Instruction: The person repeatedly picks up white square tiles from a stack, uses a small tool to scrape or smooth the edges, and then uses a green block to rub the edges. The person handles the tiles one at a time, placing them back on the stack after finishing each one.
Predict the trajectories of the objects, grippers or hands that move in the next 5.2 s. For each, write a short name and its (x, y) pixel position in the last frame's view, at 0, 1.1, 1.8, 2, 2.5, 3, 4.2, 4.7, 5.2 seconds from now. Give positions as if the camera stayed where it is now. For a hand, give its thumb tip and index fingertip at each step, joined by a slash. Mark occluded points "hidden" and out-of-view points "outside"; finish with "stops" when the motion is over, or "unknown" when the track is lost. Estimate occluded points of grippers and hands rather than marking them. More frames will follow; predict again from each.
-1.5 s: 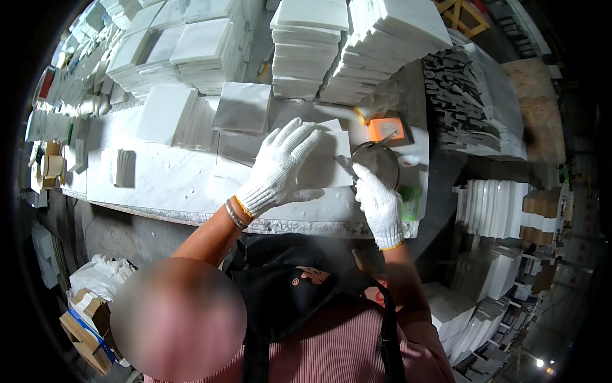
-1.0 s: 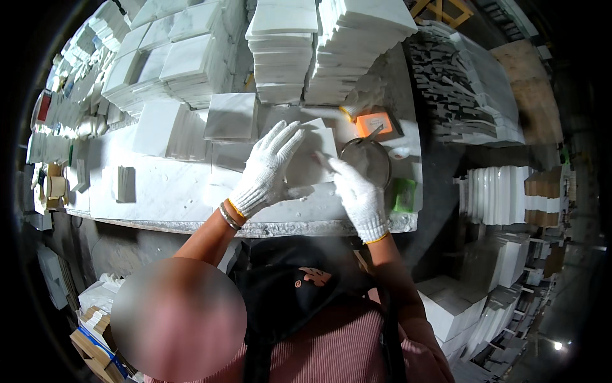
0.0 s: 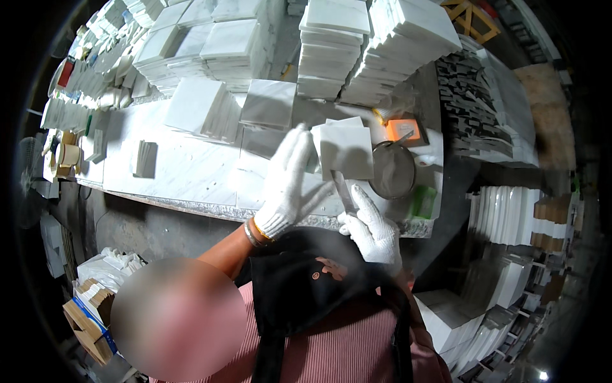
small metal scraper: (342, 191) (407, 191) (394, 186) (394, 183) (394, 183) hidden hidden hidden hidden
green sanding block: (423, 202) (423, 202) (423, 202) (423, 202) (434, 196) (395, 140) (396, 136) (391, 158) (391, 172)
white square tile: (346, 153) (347, 151) (354, 147) (347, 151) (352, 153) (361, 158) hidden (358, 160) (360, 159)
left hand: (325, 182)/(307, 131) (337, 177)/(354, 131) (348, 126)/(349, 119) (347, 135)/(348, 124) (336, 183)/(356, 134) (353, 192)/(361, 145) unknown
right hand: (351, 219)/(357, 187) (408, 208)/(406, 205) (397, 191)/(397, 190) (422, 196)/(432, 189) (430, 199)/(443, 185) (392, 146)/(400, 131) (394, 140)/(402, 125) (389, 160)/(400, 137) (386, 175)/(404, 149)

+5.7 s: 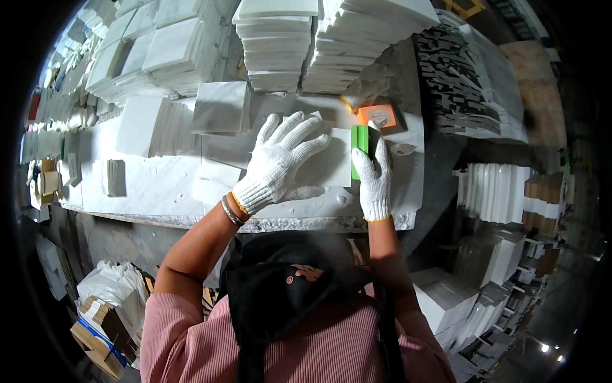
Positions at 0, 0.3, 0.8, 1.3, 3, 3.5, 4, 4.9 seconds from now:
green sanding block: (360, 150) (353, 155) (358, 130) (408, 196) stops
white square tile: (323, 158) (323, 159) (322, 157) (322, 157) (337, 185) (334, 200) (339, 203) (366, 199)
left hand: (317, 188)/(323, 139) (316, 189)/(323, 141) (316, 190)/(323, 142) (310, 191)/(309, 125) (328, 195)/(317, 136) (328, 199)/(328, 183) (329, 201)/(331, 183) (301, 183)/(312, 170)
right hand: (354, 155)/(369, 132) (346, 159)/(370, 126) (354, 132)/(368, 110) (407, 193)/(424, 181) (356, 193)/(366, 194) (361, 184)/(390, 150) (400, 193)/(388, 174) (399, 212)/(395, 191)

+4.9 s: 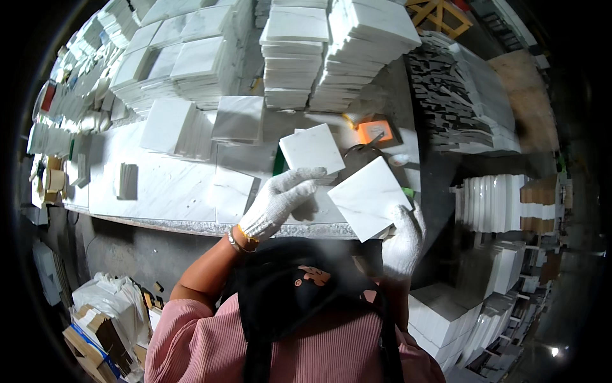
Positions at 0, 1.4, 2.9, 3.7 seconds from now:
white square tile: (370, 198) (229, 195) stops
left hand: (313, 182)/(321, 175) (222, 205)/(231, 207) (298, 198)/(293, 173) (296, 188)/(296, 181)
right hand: (400, 211)/(395, 194) (328, 184)/(321, 172) (338, 179)/(343, 157) (345, 159)/(350, 147)

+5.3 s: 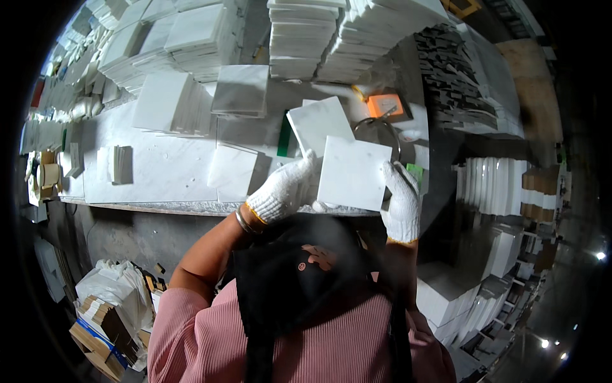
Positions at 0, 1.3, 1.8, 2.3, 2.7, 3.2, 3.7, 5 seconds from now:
white square tile: (354, 173) (338, 167) (312, 141) (273, 137) (166, 98) stops
white square tile: (319, 124) (319, 124) (319, 124) (319, 124) (319, 124) (319, 124) (326, 128) (328, 163)
left hand: (289, 149)/(316, 155) (308, 169)/(318, 156) (294, 152)/(297, 147) (252, 159)/(250, 138) (141, 105)/(148, 93) (123, 108)/(121, 100) (306, 152)/(295, 129) (311, 175)/(312, 171)
right hand: (387, 168)/(381, 166) (368, 161)/(363, 157) (305, 181)/(354, 124) (382, 146)/(404, 120) (373, 152)/(385, 127) (370, 149)/(379, 126) (337, 148)/(349, 121) (378, 136)/(376, 122)

